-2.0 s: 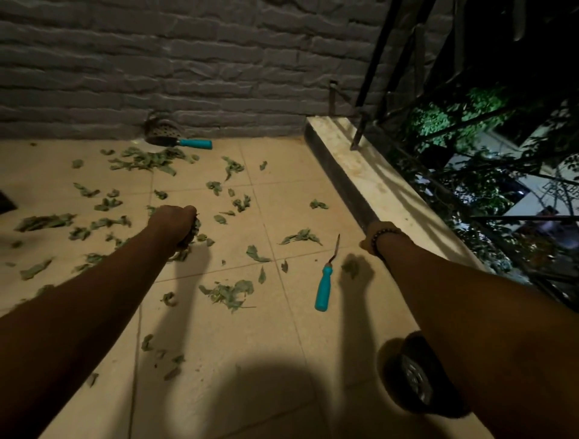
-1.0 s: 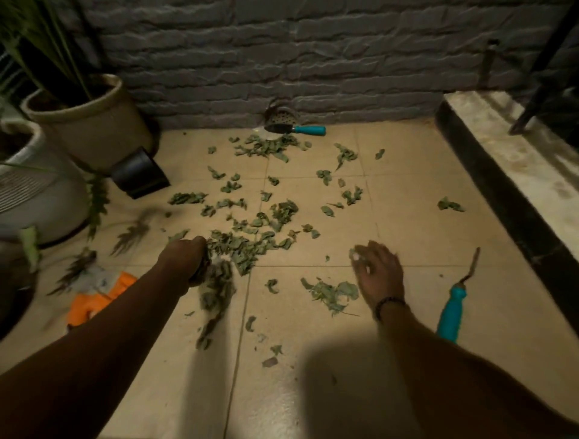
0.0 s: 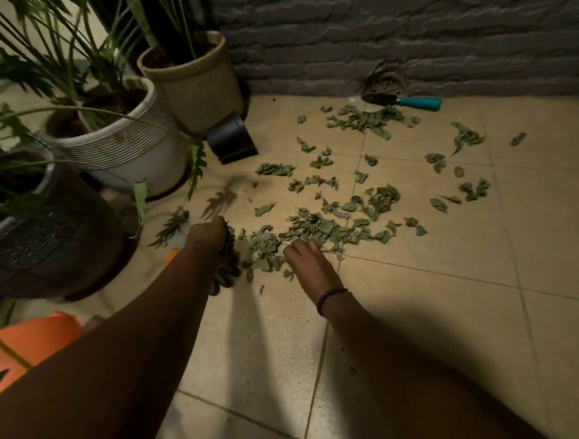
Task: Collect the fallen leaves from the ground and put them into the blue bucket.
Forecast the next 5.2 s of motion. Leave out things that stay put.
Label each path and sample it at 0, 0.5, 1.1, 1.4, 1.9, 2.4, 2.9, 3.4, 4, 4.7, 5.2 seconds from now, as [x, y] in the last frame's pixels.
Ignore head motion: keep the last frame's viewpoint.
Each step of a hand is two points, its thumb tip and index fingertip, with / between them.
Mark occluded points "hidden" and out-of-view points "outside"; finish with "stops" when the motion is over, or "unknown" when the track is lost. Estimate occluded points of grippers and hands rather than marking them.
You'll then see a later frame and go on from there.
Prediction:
bunch of dried green leaves: [227, 243] [280, 183] [301, 162] [288, 157] [315, 185] [267, 215] [212, 229] [186, 221] [204, 239] [241, 227] [276, 186]
orange and grey gardening glove: [175, 253] [175, 253] [175, 253] [175, 253] [175, 253] [175, 253] [175, 253] [176, 262] [92, 303] stops
left hand: [217, 219]/[226, 235] [273, 186]/[293, 186] [293, 162]/[312, 163] [297, 157]/[329, 155] [306, 164]/[315, 171] [259, 189]/[259, 196] [204, 208]/[209, 219] [174, 205]/[176, 212] [193, 218]/[195, 225] [229, 207]/[236, 210] [268, 169]/[287, 169]
right hand: [298, 260]/[284, 251] [283, 170]/[278, 159] [310, 150]/[316, 135] [299, 160]/[287, 143] [304, 189]/[323, 161] [375, 214]/[386, 197] [257, 315]/[264, 268] [210, 282]/[216, 260] [256, 260]/[255, 237] [301, 193]/[301, 195] [285, 158]/[287, 155]

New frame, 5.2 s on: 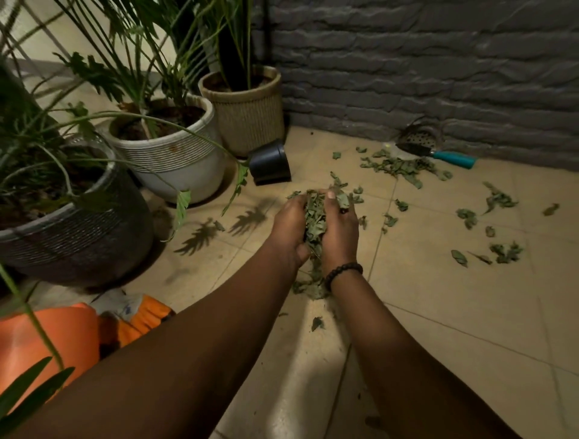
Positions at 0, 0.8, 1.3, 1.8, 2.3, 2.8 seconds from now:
bunch of dried green leaves: [316, 217] [292, 209] [259, 231] [227, 241] [212, 246] [244, 256]
left hand: [311, 200]/[327, 202] [275, 190]/[265, 194] [246, 209]/[241, 215] [213, 222]/[214, 228] [198, 235]/[203, 237] [229, 238]/[232, 244]
right hand: [331, 193]/[331, 189] [354, 218]/[348, 212] [331, 389]/[305, 348] [263, 343]/[249, 311] [288, 252]/[293, 226] [312, 280]/[304, 253]

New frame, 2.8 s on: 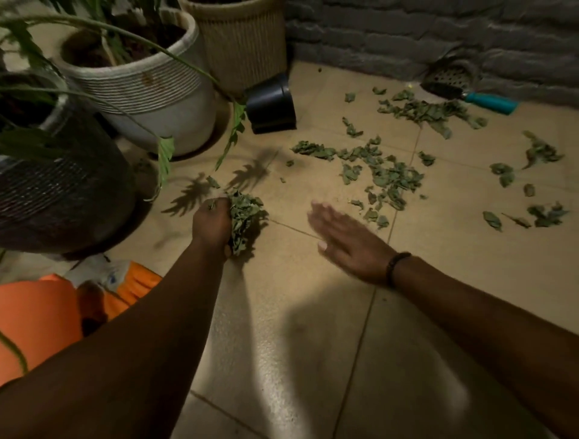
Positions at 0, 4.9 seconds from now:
right hand: [324, 247]/[315, 215] [430, 106]/[419, 104]

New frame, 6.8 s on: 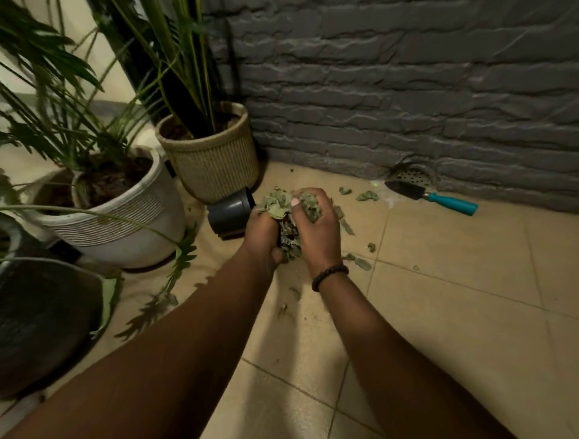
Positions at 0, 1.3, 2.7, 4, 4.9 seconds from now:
bunch of dried green leaves: [286, 217] [251, 126] [173, 220] [98, 250] [232, 253]
left hand: [283, 201]/[296, 203] [257, 129]/[255, 134] [157, 197]/[160, 207] [81, 221]/[85, 233] [222, 228]/[227, 236]
right hand: [293, 198]/[293, 195] [267, 103]/[258, 118] [217, 340]/[214, 315] [220, 294]/[224, 272] [350, 254]/[379, 242]

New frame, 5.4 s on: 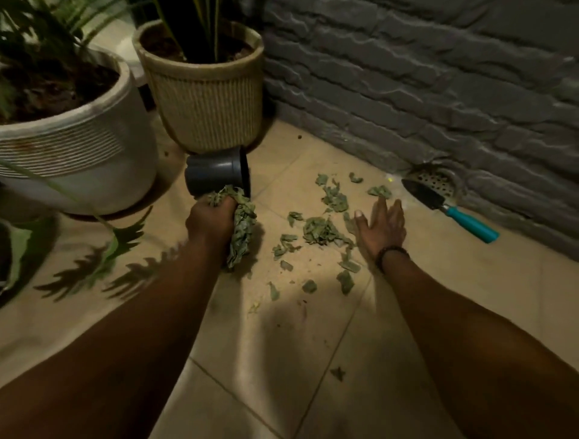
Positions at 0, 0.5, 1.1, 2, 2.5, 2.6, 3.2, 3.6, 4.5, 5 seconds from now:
bunch of dried green leaves: [240, 224] [232, 235] [222, 219] [219, 154] [240, 88] [239, 38] hidden hidden hidden hidden
left hand: [233, 193]/[227, 195] [222, 209]/[231, 213] [215, 187]/[221, 192] [204, 144]/[204, 103] [211, 71]/[224, 43] [207, 18]/outside unknown
right hand: [359, 212]/[382, 198] [319, 183]/[312, 179] [277, 263]/[270, 251] [232, 140]/[240, 99] [244, 80]/[236, 41] [243, 27]/outside unknown

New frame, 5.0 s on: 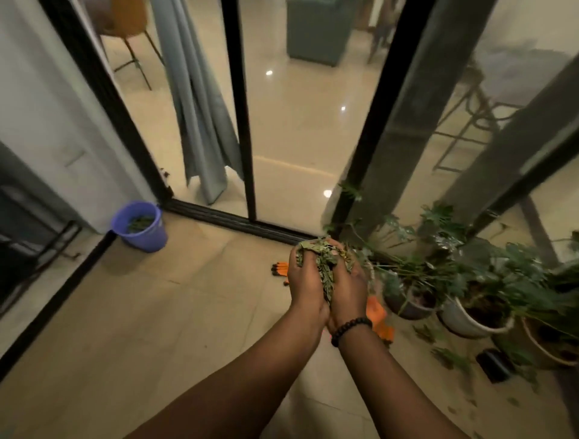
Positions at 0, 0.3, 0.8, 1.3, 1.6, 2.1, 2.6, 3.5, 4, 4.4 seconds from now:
bunch of dried green leaves: [323, 261] [237, 237] [187, 197] [159, 177] [121, 182] [97, 201] [141, 219] [141, 224] [141, 224] hidden
left hand: [313, 256]/[318, 245] [217, 232]/[223, 223] [162, 180]/[170, 183] [131, 156]/[143, 159] [94, 161]/[108, 166] [73, 185]/[89, 188] [117, 197]/[133, 207] [149, 218]/[160, 226] [200, 233]/[203, 233] [204, 259]/[209, 249]
right hand: [333, 255]/[329, 243] [228, 224]/[222, 213] [173, 177]/[168, 169] [144, 155]/[139, 148] [97, 161]/[93, 154] [73, 179]/[73, 174] [132, 202]/[138, 211] [176, 230]/[178, 234] [216, 245]/[222, 239] [229, 255]/[232, 255]

